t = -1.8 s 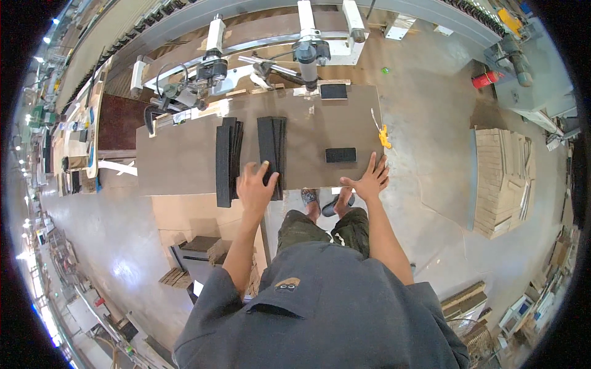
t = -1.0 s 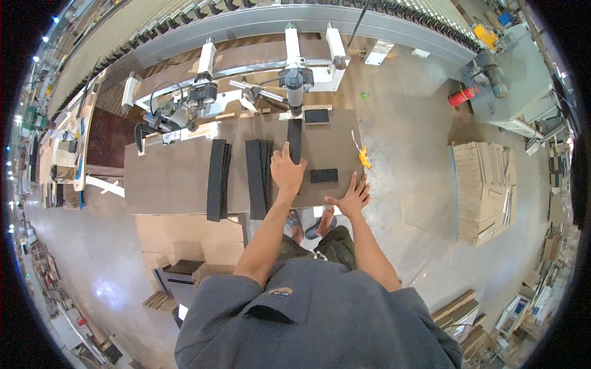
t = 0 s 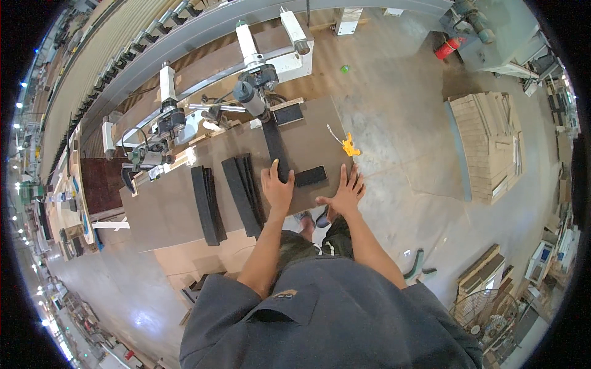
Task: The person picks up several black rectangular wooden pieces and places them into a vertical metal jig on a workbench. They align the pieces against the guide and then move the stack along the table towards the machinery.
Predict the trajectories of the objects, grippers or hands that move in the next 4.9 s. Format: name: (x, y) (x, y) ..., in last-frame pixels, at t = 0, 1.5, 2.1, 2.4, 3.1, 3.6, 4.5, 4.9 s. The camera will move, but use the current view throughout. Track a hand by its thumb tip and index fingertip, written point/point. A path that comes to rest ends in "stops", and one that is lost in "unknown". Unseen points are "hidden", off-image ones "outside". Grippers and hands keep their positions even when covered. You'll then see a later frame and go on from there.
long black wooden strip: (276, 150) (280, 154) (280, 152) (281, 153) (278, 154) (293, 163) (279, 151) (278, 154)
left hand: (290, 172)/(274, 161) (292, 186)/(286, 171) (293, 184)/(285, 170) (293, 186)/(285, 171) (275, 161)/(291, 153) (292, 175)/(303, 153) (290, 178)/(271, 161) (294, 187)/(281, 172)

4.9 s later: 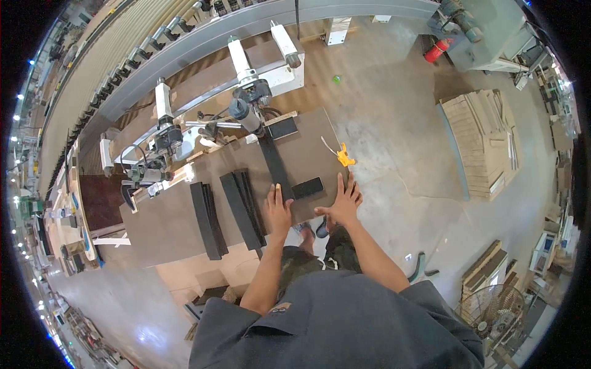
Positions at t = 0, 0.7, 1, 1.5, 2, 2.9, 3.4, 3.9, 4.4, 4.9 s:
long black wooden strip: (275, 167) (276, 167) (275, 164) (275, 164) (278, 168) (237, 208) stops
long black wooden strip: (203, 221) (203, 221) (203, 221) (203, 221) (203, 221) (203, 221) (200, 211) (271, 169) (273, 162) (276, 168)
left hand: (292, 199)/(278, 184) (292, 196)/(279, 183) (291, 193)/(278, 181) (291, 195)/(278, 181) (290, 175)/(275, 160) (258, 225)/(245, 213) (209, 222)/(192, 208) (283, 177)/(266, 167) (283, 163)/(267, 153) (290, 192)/(270, 179)

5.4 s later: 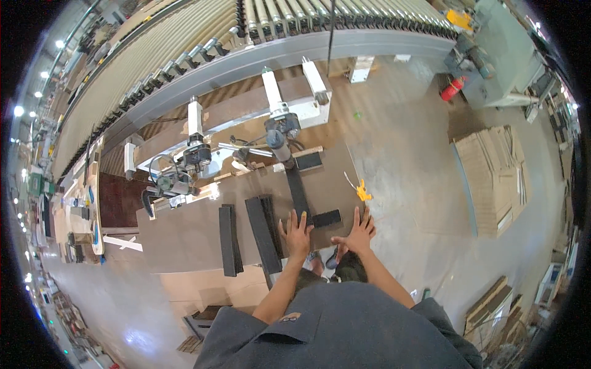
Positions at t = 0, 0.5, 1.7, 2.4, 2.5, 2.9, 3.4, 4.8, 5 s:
long black wooden strip: (298, 195) (304, 197) (307, 196) (302, 202) (315, 202) (298, 201) stops
left hand: (312, 226)/(304, 213) (316, 221)/(309, 209) (314, 220)/(310, 208) (299, 202)/(309, 195) (308, 206)/(317, 194) (308, 203)/(291, 195) (303, 204)/(284, 192) (312, 228)/(302, 212) (314, 227)/(303, 212)
right hand: (330, 240)/(358, 206) (374, 206)/(374, 210) (375, 210)/(376, 211) (370, 207)/(368, 213) (373, 209)/(370, 214) stops

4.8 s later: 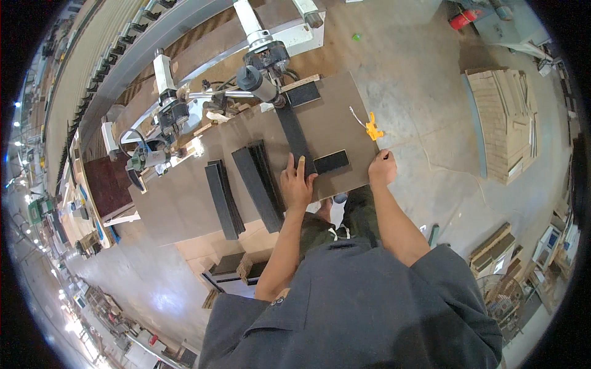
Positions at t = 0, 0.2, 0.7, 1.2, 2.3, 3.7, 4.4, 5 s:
long black wooden strip: (296, 141) (296, 139) (295, 136) (296, 142) (260, 186) stops
long black wooden strip: (219, 201) (219, 201) (219, 201) (219, 201) (219, 201) (219, 201) (210, 192) (288, 135)
left hand: (316, 173)/(302, 157) (317, 172)/(302, 156) (314, 171)/(304, 154) (314, 174)/(303, 158) (280, 204)/(262, 190) (269, 200)/(267, 194) (222, 207)/(205, 201) (303, 147)/(284, 147)
right hand: (385, 150)/(383, 155) (385, 149)/(383, 155) (386, 148)/(383, 153) (382, 150)/(381, 153) (375, 146)/(372, 150) (276, 191)/(272, 194) (365, 165)/(383, 149) (344, 163)/(376, 139)

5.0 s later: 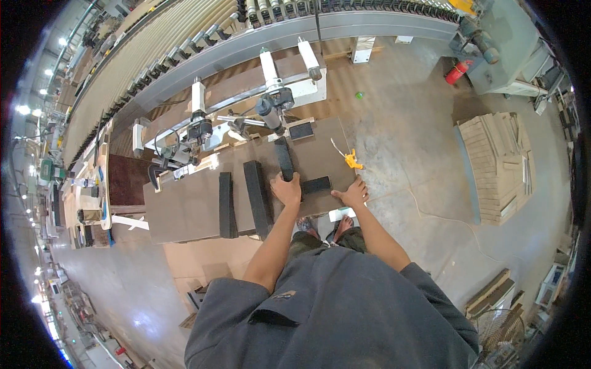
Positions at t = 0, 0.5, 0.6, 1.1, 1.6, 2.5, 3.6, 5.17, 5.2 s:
left hand: (297, 174)/(282, 174) (297, 171)/(281, 168) (294, 167)/(278, 164) (300, 166)/(282, 159) (303, 197)/(289, 183) (305, 195)/(291, 182) (300, 188)/(288, 174) (289, 171)/(297, 163) (289, 170)/(297, 163)

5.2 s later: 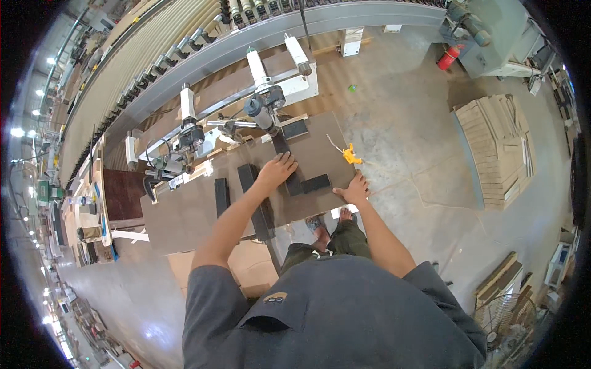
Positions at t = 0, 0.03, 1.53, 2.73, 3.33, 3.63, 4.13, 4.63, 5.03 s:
long black wooden strip: (286, 163) (287, 163) (290, 167) (289, 165) (288, 164) (289, 168) (286, 167) (265, 180) (255, 199)
left hand: (287, 172)/(295, 162) (287, 170)/(295, 162) (306, 195)/(287, 180) (302, 192)/(289, 179) (302, 192)/(289, 179) (302, 196)/(291, 182) (296, 172)/(282, 159) (281, 200)/(265, 185) (256, 212)/(243, 205)

